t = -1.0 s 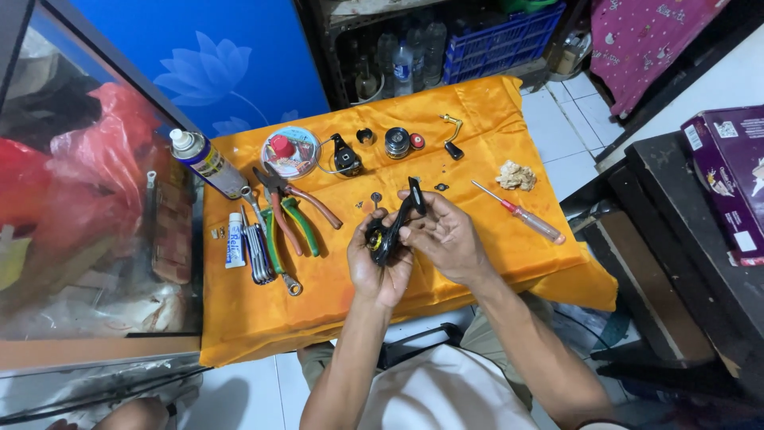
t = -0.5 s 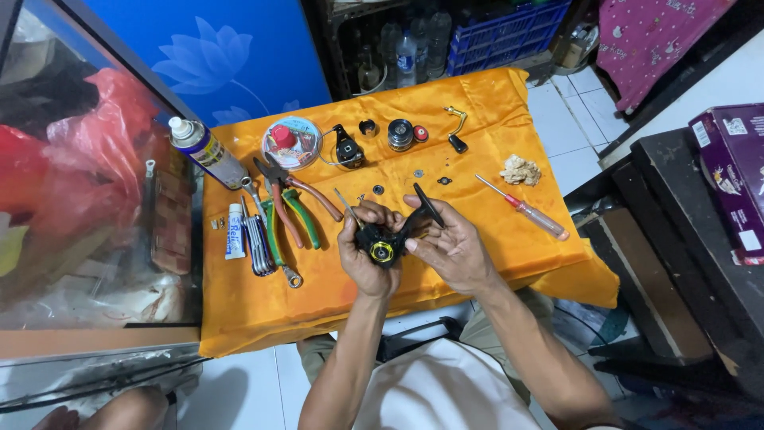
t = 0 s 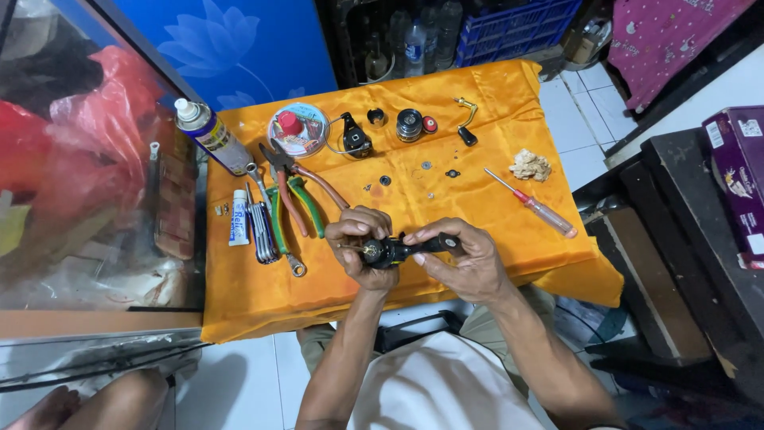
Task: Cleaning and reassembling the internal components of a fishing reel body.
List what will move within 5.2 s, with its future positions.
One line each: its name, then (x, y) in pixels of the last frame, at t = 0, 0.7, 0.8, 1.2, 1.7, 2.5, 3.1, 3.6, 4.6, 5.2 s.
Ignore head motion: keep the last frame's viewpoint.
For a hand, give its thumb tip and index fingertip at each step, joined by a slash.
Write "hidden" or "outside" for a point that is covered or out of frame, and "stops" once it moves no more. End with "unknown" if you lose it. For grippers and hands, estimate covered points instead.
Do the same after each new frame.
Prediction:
black fishing reel body: (384, 252) (394, 241) (394, 240) (396, 240) (391, 251) (390, 254) (380, 256) (408, 230) (415, 195) (413, 191)
crumpled stained tissue: (530, 166) (530, 166) (530, 166) (530, 166) (530, 166) (530, 166) (530, 166) (530, 166) (522, 162) (427, 227)
left hand: (343, 254)/(361, 234) (358, 213)/(385, 221) (359, 212)/(383, 221) (356, 218)/(391, 230) (364, 236)/(392, 250) (372, 264)/(362, 237) (361, 256)/(351, 221) (321, 238)/(353, 174) (377, 190)/(403, 167) (373, 196)/(395, 166)
right hand: (410, 257)/(416, 239) (420, 237)/(453, 198) (417, 243)/(446, 203) (400, 257)/(403, 227) (403, 258)/(408, 244) (405, 268)/(418, 248) (395, 265)/(385, 253) (422, 250)/(426, 221) (525, 168)/(518, 153) (438, 233)/(421, 218)

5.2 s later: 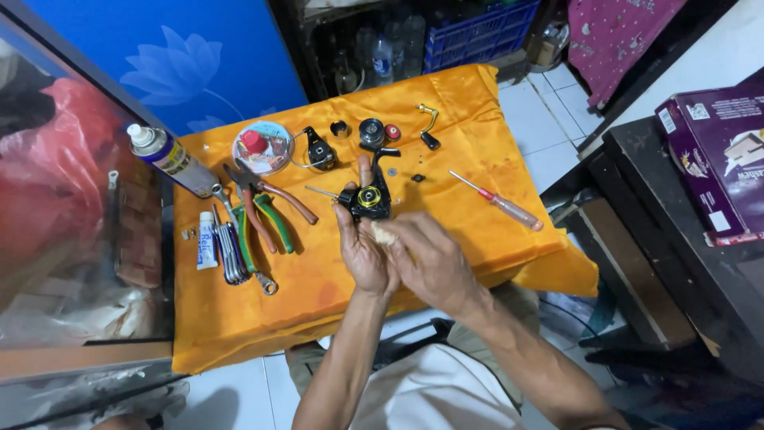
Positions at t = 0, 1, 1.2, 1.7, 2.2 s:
black fishing reel body: (370, 199) (359, 221) (348, 223) (343, 217) (338, 218)
crumpled stained tissue: (382, 234) (448, 246) (491, 170) (480, 184) (471, 192)
left hand: (331, 208)/(350, 177) (330, 222)/(353, 201) (317, 224)/(345, 206) (315, 215)/(339, 200) (309, 218)/(335, 193)
right hand: (397, 239)/(378, 225) (460, 252)/(444, 238) (499, 177)/(487, 160) (469, 188)/(473, 159) (371, 296)/(360, 266)

